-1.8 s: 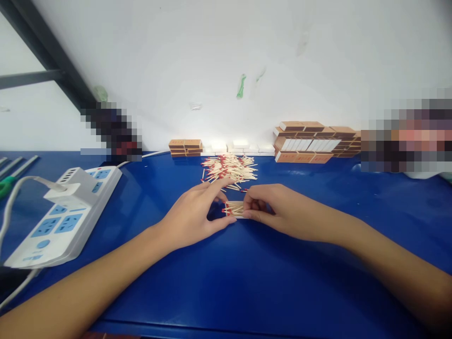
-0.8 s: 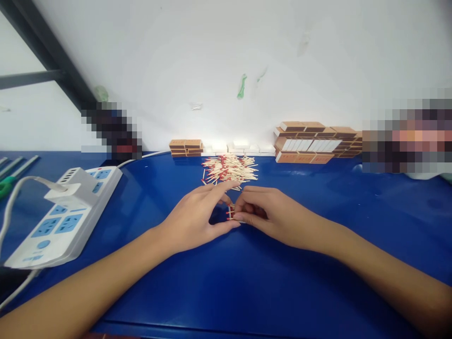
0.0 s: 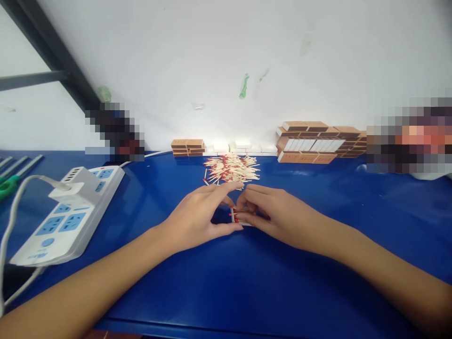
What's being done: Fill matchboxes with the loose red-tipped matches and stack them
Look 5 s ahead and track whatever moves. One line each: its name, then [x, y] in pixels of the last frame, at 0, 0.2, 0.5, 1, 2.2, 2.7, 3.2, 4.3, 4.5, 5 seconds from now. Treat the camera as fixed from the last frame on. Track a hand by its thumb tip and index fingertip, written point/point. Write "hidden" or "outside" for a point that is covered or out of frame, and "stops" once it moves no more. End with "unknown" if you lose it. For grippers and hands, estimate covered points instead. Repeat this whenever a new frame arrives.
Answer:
left hand: [240, 226]/[246, 186] [240, 227]/[246, 187] [240, 227]/[245, 186] [239, 226]/[244, 186] [237, 223]/[242, 183] [235, 220]/[240, 182] stops
right hand: [240, 215]/[246, 219] [240, 215]/[245, 221] [242, 212]/[247, 216] [249, 200]/[250, 204] [243, 205]/[246, 209] [234, 187]/[241, 188] [235, 185]/[239, 189] [244, 193]/[247, 195] [244, 192]/[248, 195] [242, 206]/[244, 207]

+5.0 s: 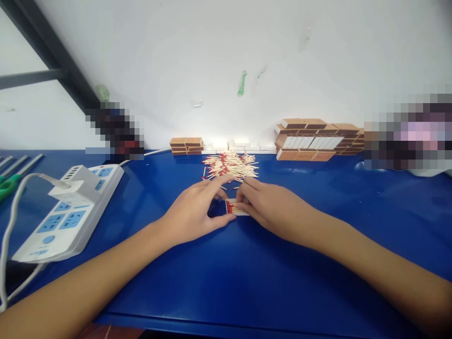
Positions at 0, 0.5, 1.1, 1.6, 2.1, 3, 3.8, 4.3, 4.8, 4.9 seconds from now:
right hand: [241, 203]/[243, 205] [241, 196]/[243, 199] [240, 186]/[241, 190] [235, 202]/[236, 205] [237, 201]/[238, 206] [244, 189]/[246, 193] [247, 183]/[251, 187] [243, 195]/[246, 199] [283, 148]/[288, 153] [297, 144]/[301, 147]

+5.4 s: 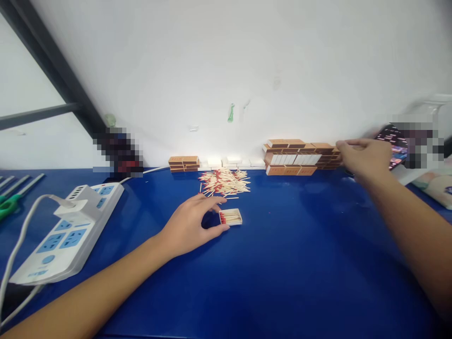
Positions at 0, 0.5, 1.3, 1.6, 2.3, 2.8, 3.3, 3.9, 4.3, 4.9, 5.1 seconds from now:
white matchbox tray: [230, 218] [228, 206] [224, 199] [226, 202] [224, 195] [223, 193] [223, 192] hidden hidden hidden hidden
brown matchbox sleeve: [340, 146] [342, 126] [346, 143] [353, 146] [246, 180] [242, 182] [241, 185] [224, 201] [192, 147] [192, 155] [192, 154]
left hand: [227, 225]/[228, 201] [224, 215]/[222, 189] [222, 210]/[219, 187] [223, 212]/[220, 189] [222, 207]/[216, 186] [222, 206]/[214, 185] [222, 206]/[214, 183] [229, 222]/[222, 191] [192, 159]/[188, 145] [194, 161]/[191, 152] [193, 164]/[194, 152]
right hand: [336, 147]/[338, 148] [345, 131]/[348, 133] [357, 144]/[359, 138] [366, 148]/[364, 141] [256, 167]/[259, 176] [246, 179]/[247, 174] [243, 181]/[241, 180] [231, 206]/[215, 190] [243, 194]/[239, 179] [245, 196]/[246, 200] [244, 197]/[248, 203]

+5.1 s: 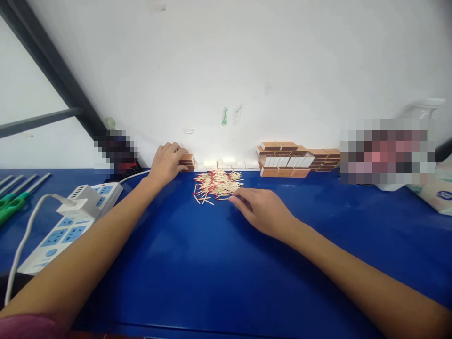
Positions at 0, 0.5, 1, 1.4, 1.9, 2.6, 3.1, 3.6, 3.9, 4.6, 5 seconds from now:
white matchbox tray: [251, 164] [251, 164] [251, 164] [251, 164] [243, 166] [223, 218] [228, 220] [228, 218] [227, 218] [225, 211] [223, 208]
left hand: [187, 166]/[188, 155] [196, 168]/[198, 169] [209, 190]/[208, 187] [204, 198]/[206, 195] [210, 205]/[213, 202] [223, 231]/[219, 208] [222, 230]/[223, 219] [223, 227]/[225, 217] [223, 226]/[224, 216] [220, 219]/[218, 211] [219, 217]/[216, 209]
right hand: [232, 199]/[237, 205] [232, 199]/[237, 205] [234, 200]/[239, 206] [252, 184]/[254, 188] [238, 173]/[237, 171] [228, 220]/[230, 224] [236, 189]/[239, 188] [244, 191]/[241, 193] [245, 191]/[242, 193] [247, 189]/[249, 190] [248, 193]/[252, 195]

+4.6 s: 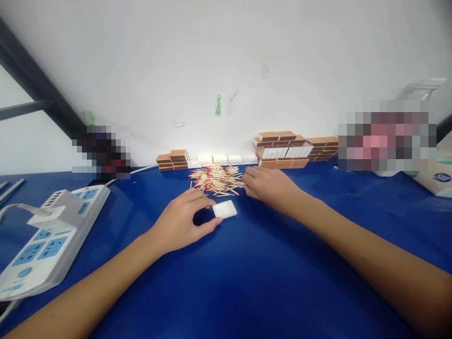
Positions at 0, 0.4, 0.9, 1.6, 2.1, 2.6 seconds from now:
bunch of red-tipped matches: [238, 183] [236, 187] [229, 197] [224, 214] stops
right hand: [246, 184]/[248, 185] [248, 188]/[252, 190] [241, 199]/[246, 202] [237, 212]/[235, 213] [232, 211]/[233, 212] [229, 215]/[231, 217]

